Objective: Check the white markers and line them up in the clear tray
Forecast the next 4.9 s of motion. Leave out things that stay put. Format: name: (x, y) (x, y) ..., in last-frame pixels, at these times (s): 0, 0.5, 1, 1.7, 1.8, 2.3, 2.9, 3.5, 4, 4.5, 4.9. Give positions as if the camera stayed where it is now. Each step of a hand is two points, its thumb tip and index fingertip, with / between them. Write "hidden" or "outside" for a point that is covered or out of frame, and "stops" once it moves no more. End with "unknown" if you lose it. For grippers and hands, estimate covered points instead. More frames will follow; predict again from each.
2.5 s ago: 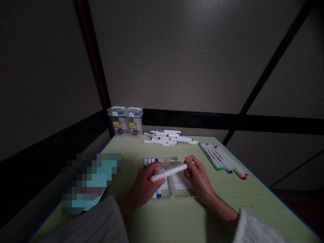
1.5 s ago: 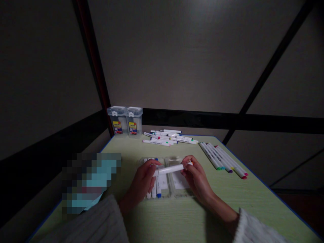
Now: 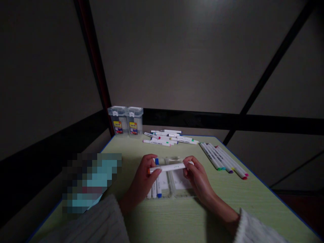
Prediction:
white marker with orange ends: (171, 167) (171, 169) (171, 167) (171, 166) (171, 166) (171, 166) (171, 166) (170, 166) (169, 166) (159, 163) (154, 166)
left hand: (159, 169)/(157, 159) (161, 175)/(160, 161) (161, 172)/(157, 165) (158, 166)/(157, 170) (158, 166)/(156, 171) (154, 160)/(150, 171) (155, 160)/(154, 168) (158, 164)/(157, 169) (156, 160)/(154, 166) (150, 157)/(144, 153) (152, 159)/(140, 151)
right hand: (184, 161)/(186, 165) (185, 161)/(187, 163) (184, 160)/(186, 164) (184, 160)/(186, 166) (184, 160)/(187, 166) (186, 159)/(185, 167) (186, 158)/(186, 169) (184, 161)/(185, 168) (184, 160)/(183, 165) (175, 172)/(172, 172) (171, 187)/(160, 181)

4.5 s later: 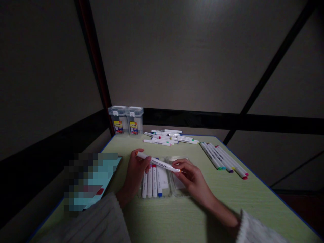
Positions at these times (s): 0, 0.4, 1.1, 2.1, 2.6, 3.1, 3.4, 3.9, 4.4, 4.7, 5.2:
white marker with orange ends: (159, 163) (154, 165) (160, 177) (162, 176) (164, 175) (163, 172) (163, 173) (165, 170) (163, 171) stops
left hand: (151, 156)/(145, 152) (152, 158)/(140, 150) (158, 165)/(155, 152) (155, 170)/(163, 165) (156, 171)/(163, 165) (155, 173)/(162, 163) (155, 172)/(164, 164) (156, 172)/(163, 170) (155, 170)/(164, 166) (155, 171)/(164, 167) (155, 170)/(161, 163)
right hand: (175, 172)/(173, 171) (171, 187)/(160, 181) (163, 210)/(159, 197) (162, 205)/(159, 194) (161, 204)/(159, 193) (163, 199)/(159, 189) (162, 200)/(157, 189) (164, 195)/(159, 181) (164, 197)/(160, 183) (163, 195)/(160, 186) (163, 197)/(158, 177)

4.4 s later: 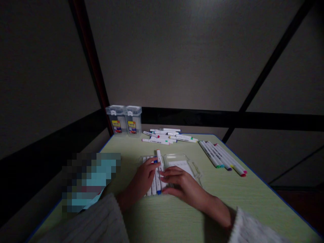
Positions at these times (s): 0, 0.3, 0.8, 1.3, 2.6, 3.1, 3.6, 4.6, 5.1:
white marker with orange ends: (161, 170) (162, 170) (161, 171) (162, 172) (201, 159) (204, 157) (203, 157) (205, 158) (206, 158)
right hand: (163, 196)/(158, 182) (162, 194)/(159, 185) (161, 196)/(156, 176) (161, 195)/(157, 175) (195, 165)/(195, 158) (197, 163)/(200, 166) (198, 162)/(200, 164) (193, 150)/(191, 151) (167, 145)/(166, 142)

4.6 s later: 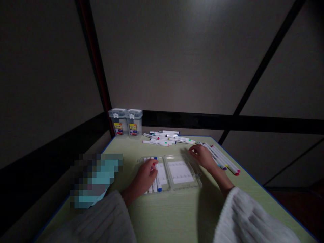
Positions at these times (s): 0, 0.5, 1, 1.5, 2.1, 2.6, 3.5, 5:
white marker with pale pink ends: (153, 142) (153, 142) (156, 143) (157, 143) (157, 143) (162, 141) (169, 158) (167, 165)
left hand: (154, 171)/(159, 164) (154, 172)/(159, 165) (154, 173)/(161, 166) (158, 177)/(163, 172) (166, 199)/(163, 170) (160, 198)/(159, 170) (148, 155)/(152, 160) (151, 161)/(156, 170)
right hand: (191, 151)/(189, 152) (167, 146)/(166, 144) (168, 148)/(168, 147) (169, 147)/(169, 147) (169, 147)/(169, 146) (173, 136)/(175, 137) (184, 153)/(186, 157) (181, 155)/(182, 167)

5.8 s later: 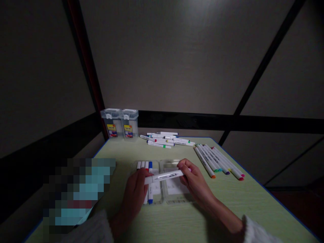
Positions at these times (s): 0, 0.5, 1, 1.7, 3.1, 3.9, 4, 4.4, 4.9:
left hand: (148, 173)/(151, 182) (145, 170)/(148, 178) (146, 166)/(149, 177) (147, 170)/(151, 179) (147, 168)/(148, 169) (149, 169)/(148, 167) (149, 169)/(148, 166) (150, 171)/(148, 167) (151, 172)/(148, 165)

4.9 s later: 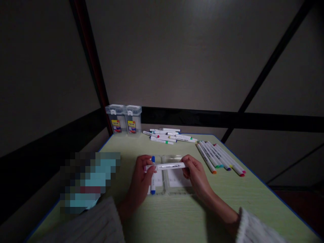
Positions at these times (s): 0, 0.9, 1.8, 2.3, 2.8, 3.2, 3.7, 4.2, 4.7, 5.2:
left hand: (154, 166)/(151, 160) (153, 165)/(160, 170) (149, 159)/(153, 168) (151, 161)/(154, 166) (151, 162)/(153, 165) (151, 163)/(154, 165) (153, 165)/(153, 161) (154, 168)/(154, 164) (153, 161)/(159, 172) (152, 160)/(156, 171)
right hand: (183, 159)/(183, 167) (182, 157)/(182, 165) (178, 164)/(179, 163) (180, 162)/(181, 164) (180, 162)/(181, 165) (180, 162)/(181, 165) (180, 162)/(182, 164) (183, 156)/(184, 169) (180, 159)/(181, 166) (178, 162)/(181, 164)

